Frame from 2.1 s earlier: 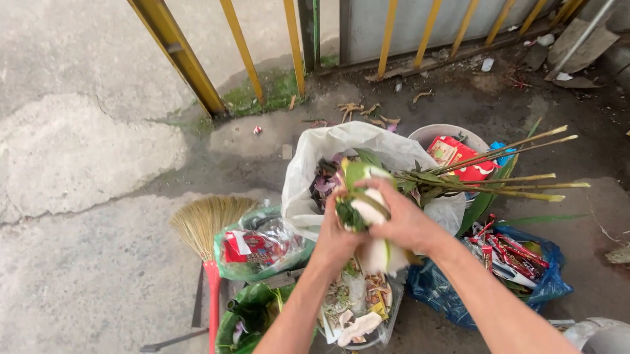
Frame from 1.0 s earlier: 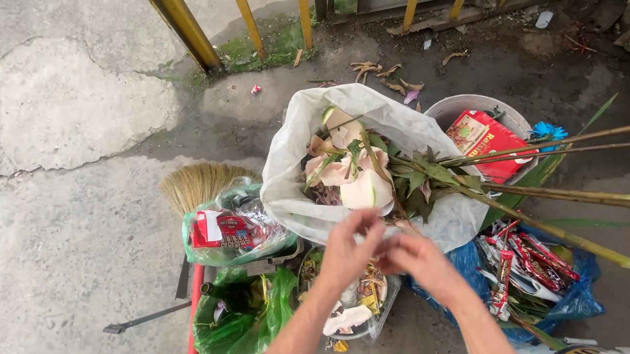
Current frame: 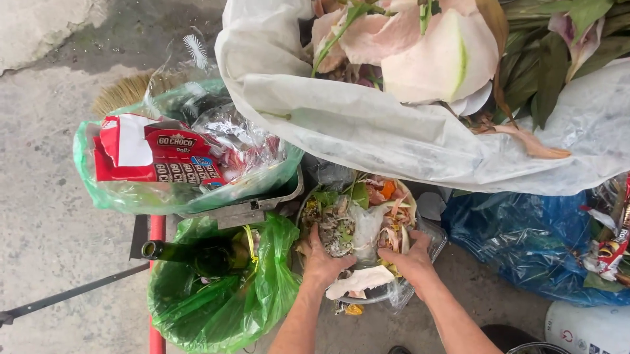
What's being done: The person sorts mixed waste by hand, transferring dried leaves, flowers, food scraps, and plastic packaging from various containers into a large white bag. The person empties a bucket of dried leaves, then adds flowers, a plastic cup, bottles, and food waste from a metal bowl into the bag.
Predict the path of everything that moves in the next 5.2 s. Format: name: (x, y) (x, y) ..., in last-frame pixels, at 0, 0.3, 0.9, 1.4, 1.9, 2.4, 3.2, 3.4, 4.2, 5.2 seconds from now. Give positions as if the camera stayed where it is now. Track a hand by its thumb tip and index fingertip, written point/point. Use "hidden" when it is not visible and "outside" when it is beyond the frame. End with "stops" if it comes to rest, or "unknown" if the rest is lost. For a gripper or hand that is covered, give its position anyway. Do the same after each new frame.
crumpled translucent plastic bag: (366, 228) (366, 228) (372, 212) (269, 198) (203, 138) (197, 142) (186, 149) stops
crumpled whitish plastic wrap: hidden hidden hidden hidden (338, 252) (338, 252) (360, 243) (360, 246) (233, 181) (232, 139)
left hand: (355, 258)/(313, 224) (369, 235)/(344, 222) (365, 223)/(360, 226) (268, 229)/(253, 195) (223, 170)/(221, 143) (219, 161)/(212, 106) (312, 240)/(319, 207) (321, 242)/(326, 211) (242, 195)/(220, 148) (225, 167)/(190, 123)
right hand: (380, 250)/(412, 235) (394, 253)/(416, 238) (371, 240)/(384, 197) (294, 208)/(286, 190) (244, 179)/(226, 153) (335, 198)/(322, 194) (368, 237)/(361, 223) (366, 237)/(363, 227) (250, 205)/(239, 186) (278, 181)/(258, 163)

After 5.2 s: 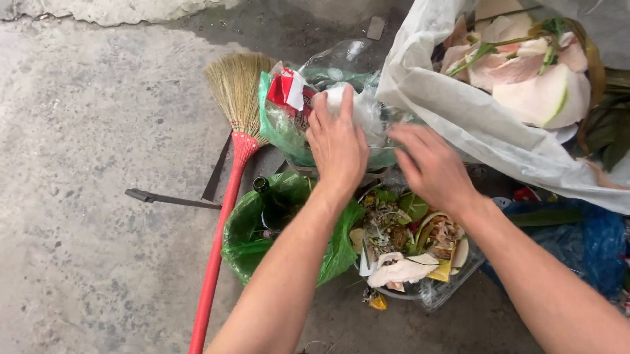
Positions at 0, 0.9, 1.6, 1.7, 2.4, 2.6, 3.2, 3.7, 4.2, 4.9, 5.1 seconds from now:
small yellow wrapper: (441, 268) (444, 264) (287, 217) (284, 219) (303, 249) stops
bunch of food scraps with green rinds: (408, 228) (408, 228) (408, 228) (408, 228) (422, 224) (424, 225) (426, 223) (426, 227) (426, 229) (492, 243) (518, 241)
left hand: (355, 131)/(347, 90) (408, 275)/(395, 248) (287, 228)/(275, 213) (281, 231)/(265, 214) (390, 252)/(353, 232) (406, 257)/(358, 224) (426, 263)/(397, 217) (417, 258)/(404, 224) (408, 258)/(409, 228) (456, 281)/(457, 234) (470, 290)/(474, 232)
right hand: (397, 151)/(386, 134) (436, 256)/(446, 257) (336, 244)/(342, 237) (347, 245)/(352, 237) (454, 245)/(476, 240) (437, 234)/(472, 234) (416, 240)/(453, 232) (427, 250)/(446, 231) (433, 247)/(449, 240) (487, 263)/(492, 250) (515, 262)/(516, 243)

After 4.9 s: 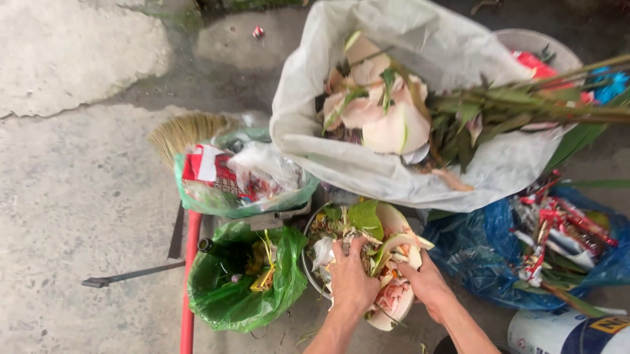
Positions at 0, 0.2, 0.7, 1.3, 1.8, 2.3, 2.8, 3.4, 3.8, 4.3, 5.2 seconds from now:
bunch of food scraps with green rinds: (379, 251) (380, 249) (397, 210) (418, 65) (374, 88) (372, 99) (375, 88) (376, 106) stops
clear plastic clamshell container: (392, 275) (392, 275) (392, 275) (392, 275) (392, 275) (392, 275) (392, 275) (392, 275) (392, 275) (388, 268) (341, 228)
left hand: (370, 284)/(367, 244) (370, 292)/(368, 243) (384, 264)/(374, 202) (396, 110)/(394, 55) (355, 127)/(342, 84) (354, 139)/(335, 94) (326, 161)/(325, 167) (338, 170)/(345, 137) (381, 234)/(374, 207) (360, 279)/(359, 256) (331, 225)/(327, 213)
right hand: (398, 261)/(406, 246) (406, 259)/(414, 240) (419, 231)/(417, 207) (433, 79)/(454, 67) (384, 98)/(408, 63) (396, 120)/(399, 82) (376, 140)/(366, 134) (395, 161)/(382, 146) (436, 253)/(447, 246) (395, 257)/(413, 251) (354, 227)/(351, 200)

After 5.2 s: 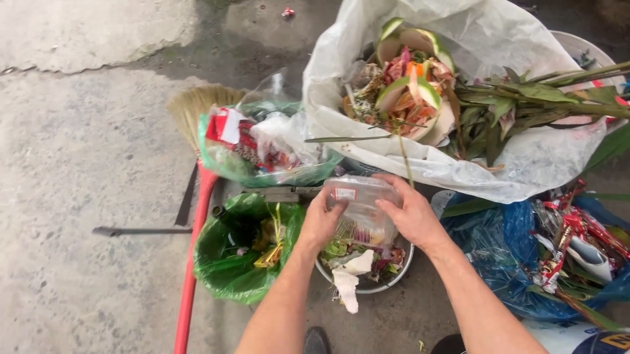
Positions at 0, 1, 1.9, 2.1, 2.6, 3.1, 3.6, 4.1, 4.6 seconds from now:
clear plastic clamshell container: (361, 204) (275, 129) (263, 145) stops
clear crinkled plastic film: (358, 181) (358, 181) (358, 181) (358, 181) (358, 181) (358, 181) (359, 178) (276, 95) (285, 103)
bunch of scraps with yellow flower: (356, 264) (356, 264) (356, 264) (356, 264) (352, 235) (362, 223) (352, 238) stops
left hand: (350, 201)/(346, 189) (261, 141)/(257, 112) (333, 248)/(338, 240) (335, 266)/(332, 254) (330, 249)/(323, 241) (351, 202)/(351, 190) (355, 187)/(356, 177) (277, 113)/(280, 101) (307, 121)/(308, 123)
right hand: (375, 203)/(375, 177) (302, 140)/(295, 122) (351, 278)/(359, 238) (345, 284)/(351, 243) (356, 253)/(366, 230) (365, 196)/(372, 181) (362, 186)/(355, 182) (291, 122)/(278, 109) (309, 147)/(302, 123)

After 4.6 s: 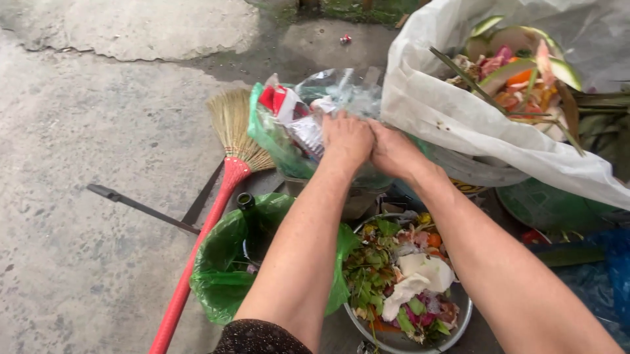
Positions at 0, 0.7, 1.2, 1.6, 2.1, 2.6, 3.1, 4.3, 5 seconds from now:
bunch of scraps with yellow flower: (408, 273) (419, 274) (417, 266) (417, 265) (431, 279) (481, 280) (578, 237) (507, 105) (484, 122)
left hand: (364, 127)/(362, 132) (426, 300)/(384, 236) (423, 284)/(395, 225) (416, 290)/(405, 242) (446, 322)/(424, 268) outside/(478, 289) outside/(578, 264) (523, 129)/(542, 80) (487, 129)/(504, 104)
right hand: (368, 150)/(362, 124) (422, 288)/(453, 259) (419, 276)/(439, 250) (414, 276)/(428, 246) (428, 305)/(440, 268) (500, 331)/(498, 281) outside/(608, 247) (537, 118)/(574, 101) (505, 144)/(533, 122)

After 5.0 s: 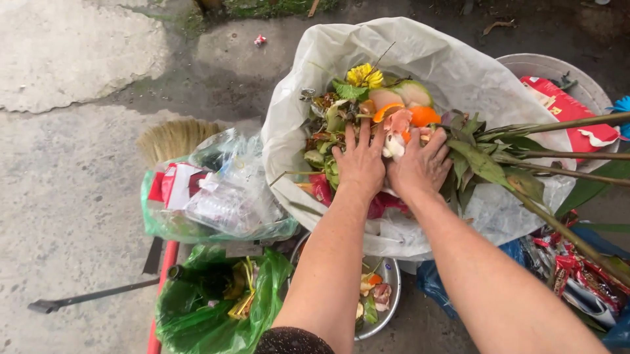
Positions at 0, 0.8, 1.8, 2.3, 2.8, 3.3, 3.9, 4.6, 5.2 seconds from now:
bunch of scraps with yellow flower: (379, 133) (383, 152) stops
round metal bowl: (354, 285) (354, 285) (351, 291) (343, 340) (259, 311) (328, 148) (360, 103) (413, 40) (409, 44)
leftover fruit peels and greens: (372, 295) (372, 295) (344, 299) (336, 352) (248, 340) (319, 172) (365, 122) (395, 99) (382, 139)
left hand: (372, 153)/(384, 124) (391, 279)/(400, 252) (303, 322)/(303, 321) unknown
right hand: (393, 159)/(415, 133) (416, 283)/(417, 265) (392, 315)/(404, 299) (419, 351)/(424, 324) (358, 309)/(349, 275) (435, 145)/(452, 103) (293, 157)/(277, 103) (382, 141)/(379, 115) (366, 160)/(373, 154)

